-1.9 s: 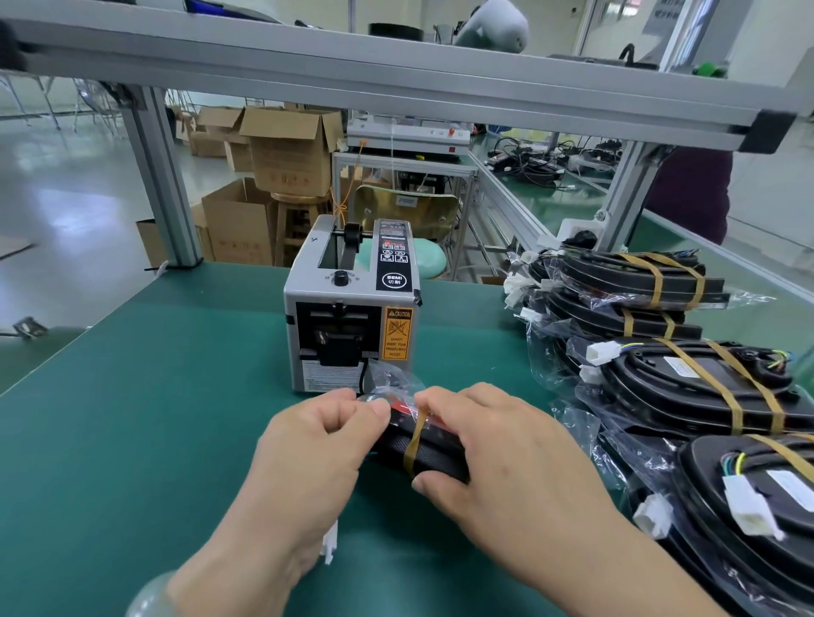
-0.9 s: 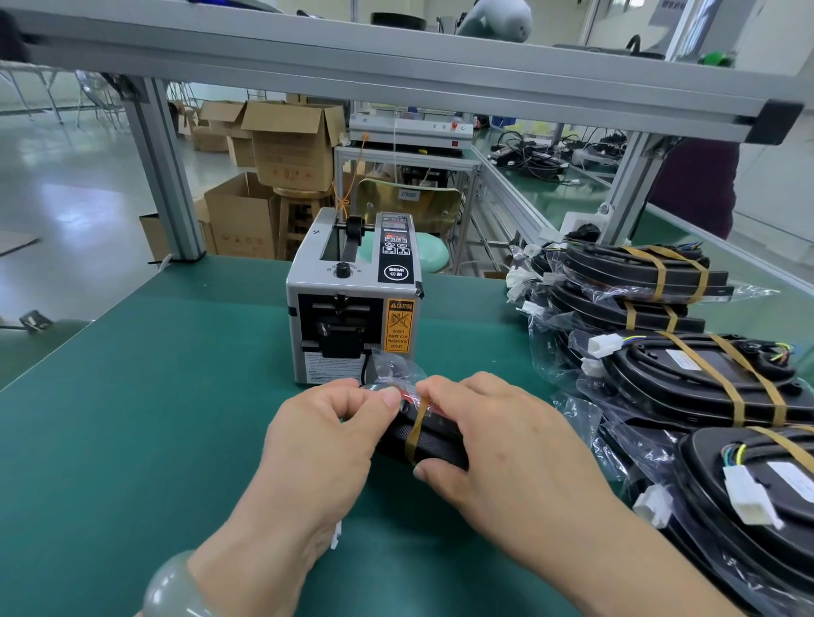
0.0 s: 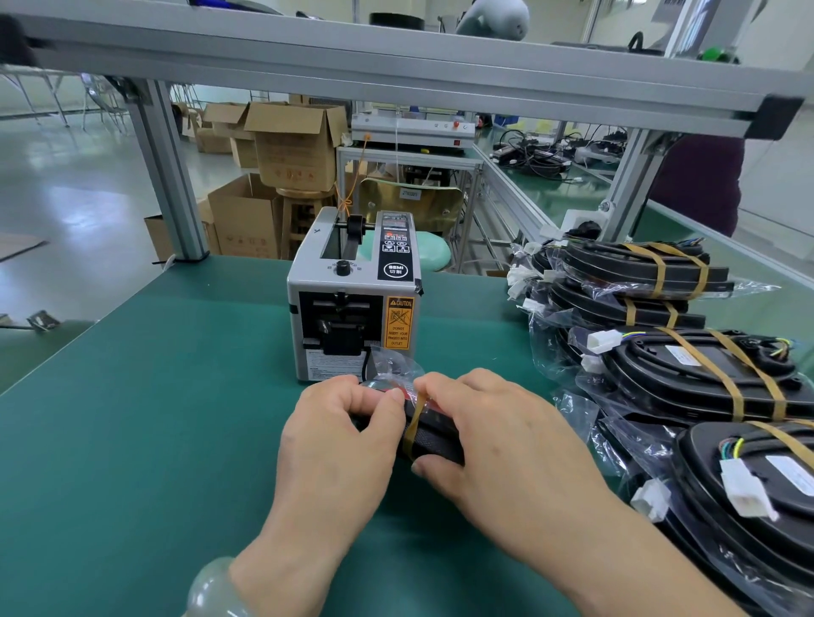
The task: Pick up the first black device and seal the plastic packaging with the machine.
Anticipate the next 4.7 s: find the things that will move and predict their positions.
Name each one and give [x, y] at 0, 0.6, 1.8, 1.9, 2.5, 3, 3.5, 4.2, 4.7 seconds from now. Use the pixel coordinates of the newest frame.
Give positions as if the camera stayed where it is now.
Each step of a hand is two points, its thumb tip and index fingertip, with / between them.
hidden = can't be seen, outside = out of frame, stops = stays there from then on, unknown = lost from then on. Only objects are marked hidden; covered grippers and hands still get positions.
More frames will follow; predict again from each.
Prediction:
black device with rubber bands and plastic film: [429, 429] [426, 428] [446, 435] [447, 430] [464, 421] [466, 422] [464, 413] [457, 432] [458, 431]
left hand: [397, 385]/[399, 413] [372, 377]/[360, 368] [380, 358]/[397, 357] [366, 341]/[376, 346] [336, 318]/[336, 316] [340, 309]/[336, 317] [359, 333]/[372, 354] [423, 415]/[433, 430] [427, 427]/[435, 442]
right hand: [399, 452]/[409, 379] [395, 450]/[408, 375] [450, 527]/[458, 412] [449, 517]/[463, 403] [450, 485]/[469, 388] [451, 487]/[470, 391] [445, 477]/[462, 386] [425, 488]/[452, 397] [430, 468]/[456, 394]

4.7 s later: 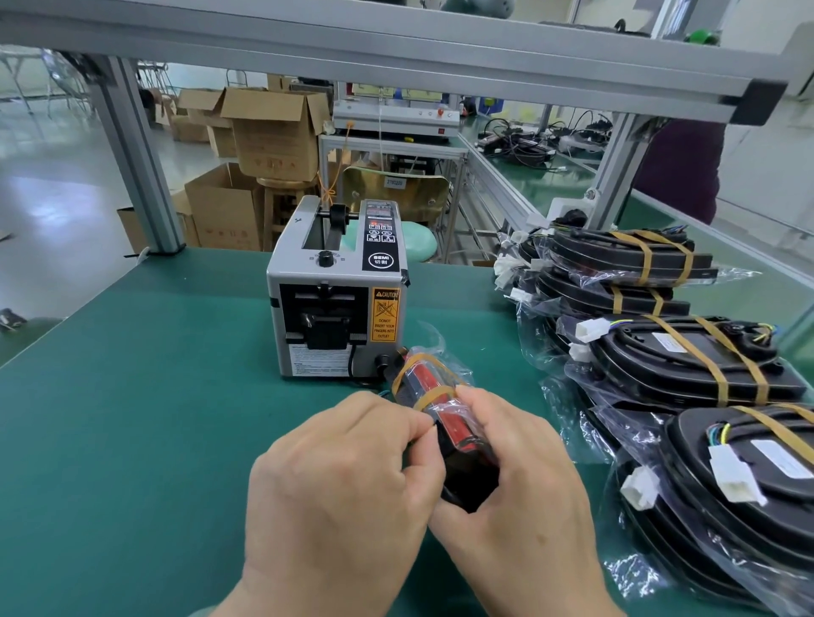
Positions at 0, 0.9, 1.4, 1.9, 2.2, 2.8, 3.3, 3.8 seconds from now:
black device with rubber bands and plastic film: [448, 426] [452, 422] [462, 419] [473, 402] [437, 413] [408, 409] [400, 343] [308, 279]
left hand: [416, 423]/[424, 439] [403, 442]/[438, 404] [365, 468]/[438, 383] [429, 466]/[423, 307] [374, 437]/[426, 377] [365, 413]/[408, 365] [350, 380]/[382, 301] [258, 287]/[308, 265]
right hand: [420, 465]/[446, 388] [423, 479]/[446, 387] [429, 477]/[454, 383] [456, 481]/[479, 368] [481, 503]/[492, 314] [479, 419]/[488, 421] [677, 319]/[619, 281] [383, 421]/[376, 358]

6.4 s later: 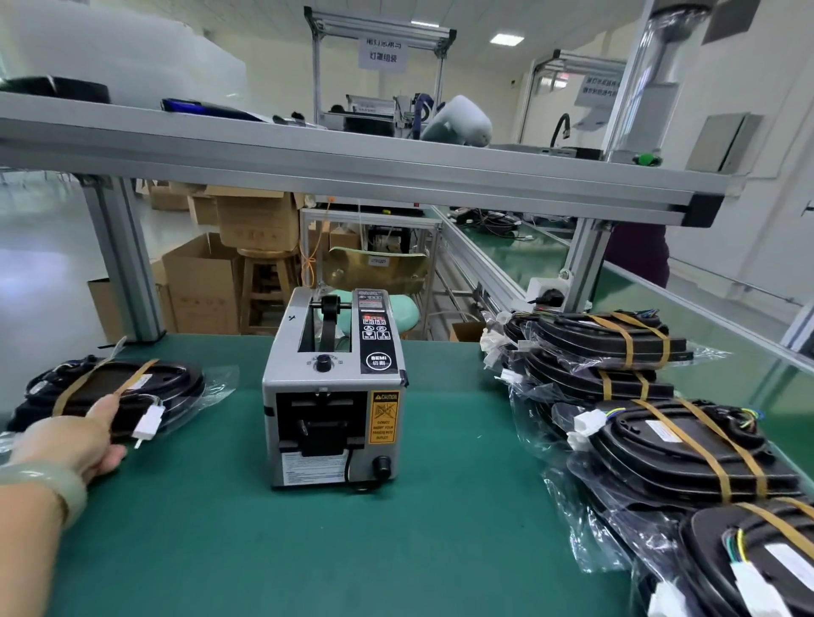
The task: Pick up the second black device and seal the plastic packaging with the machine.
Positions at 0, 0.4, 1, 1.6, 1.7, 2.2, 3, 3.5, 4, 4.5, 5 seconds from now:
black device with rubber bands and plastic film: [755, 564] [755, 564] [626, 538] [454, 505] [457, 505] [464, 507] [441, 499] [453, 553] [482, 507] [479, 506] [475, 505]

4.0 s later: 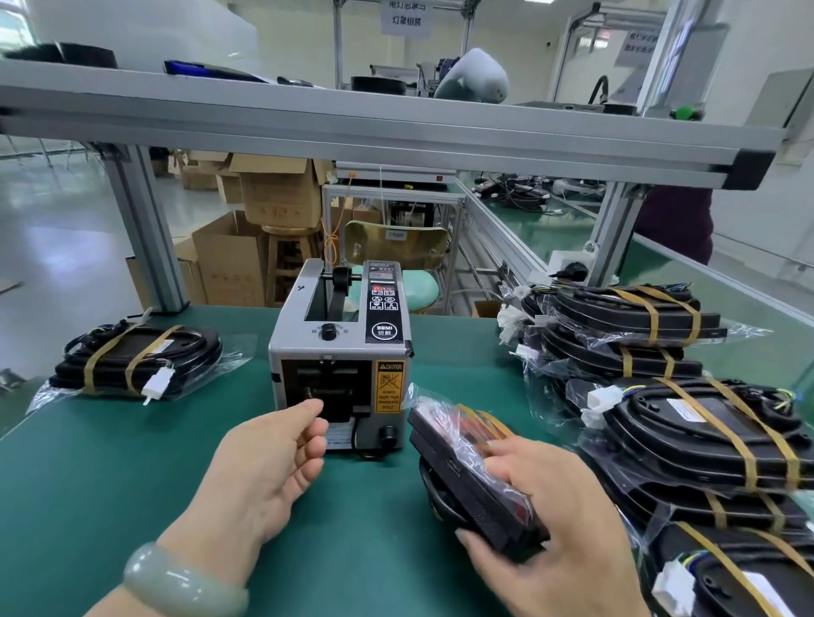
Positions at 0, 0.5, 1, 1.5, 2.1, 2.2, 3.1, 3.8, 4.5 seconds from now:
left hand: [322, 400]/[322, 409] [330, 379]/[336, 390] [331, 368]/[332, 384] [335, 378]/[334, 385] [328, 394]/[329, 401] [330, 388]/[332, 394] [320, 394]/[320, 401] [325, 375]/[329, 378] [402, 463]/[395, 502]
right hand: [462, 520]/[484, 453] [466, 516]/[479, 457] [459, 519]/[478, 458] [460, 524]/[478, 460] [461, 519]/[479, 458] [461, 519]/[479, 458] [466, 521]/[477, 463] [461, 527]/[474, 465] [469, 537]/[488, 471]

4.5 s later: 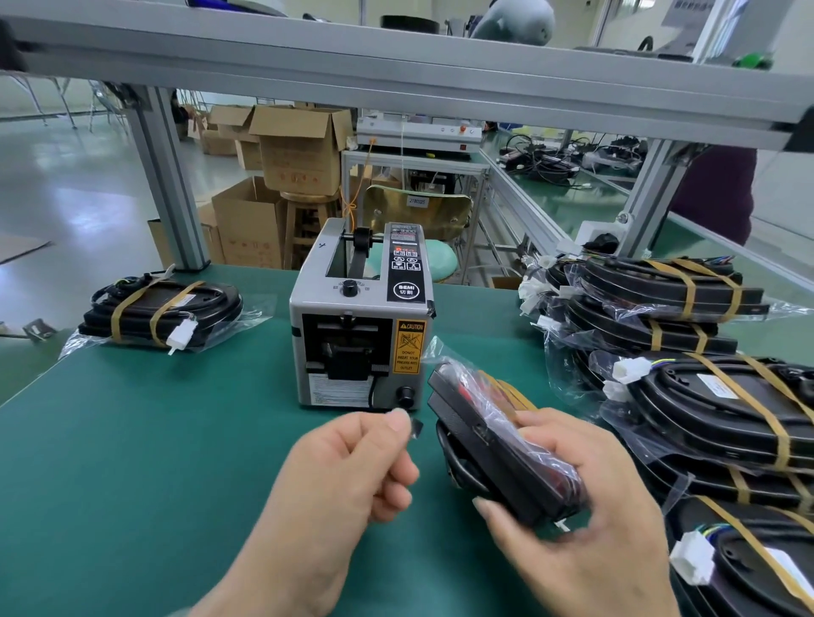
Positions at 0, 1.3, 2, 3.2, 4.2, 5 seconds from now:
black device with rubber bands and plastic film: [504, 441] [526, 440] [522, 447] [514, 450] [511, 449] [509, 440]
left hand: [424, 415]/[415, 453] [492, 431]/[502, 461] [485, 427]/[497, 467] [515, 419]/[509, 459] [513, 431]/[490, 448] [561, 499]/[493, 371]
right hand: [486, 492]/[508, 431] [493, 488]/[539, 424] [541, 448]/[557, 454] [563, 427]/[566, 442] [565, 430]/[562, 443] [542, 405]/[567, 429]

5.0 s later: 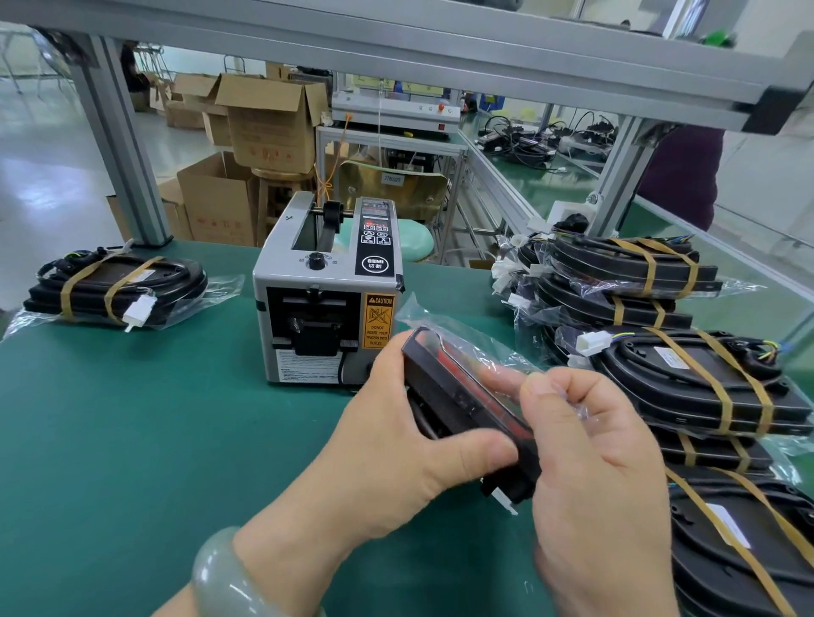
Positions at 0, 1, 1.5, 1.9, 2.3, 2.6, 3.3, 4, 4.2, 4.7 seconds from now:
black device with rubber bands and plastic film: [471, 407] [425, 429] [413, 433] [411, 436] [409, 440] [411, 435] [402, 435] [406, 433] [405, 433] [417, 424]
left hand: [518, 461]/[459, 343] [380, 372]/[375, 385] [329, 327]/[333, 334] [310, 312]/[320, 319] [308, 309]/[312, 315] [309, 331]/[315, 340] [346, 384]/[361, 397] [344, 380]/[352, 407] [348, 381]/[349, 401] [370, 366]/[383, 359]
right hand: [502, 372]/[525, 394] [411, 487]/[422, 387] [412, 488]/[386, 370] [410, 492]/[387, 371] [406, 496]/[383, 378] [407, 489]/[390, 372] [393, 471]/[390, 361] [392, 472]/[387, 366] [391, 472]/[385, 365] [408, 472]/[404, 360]

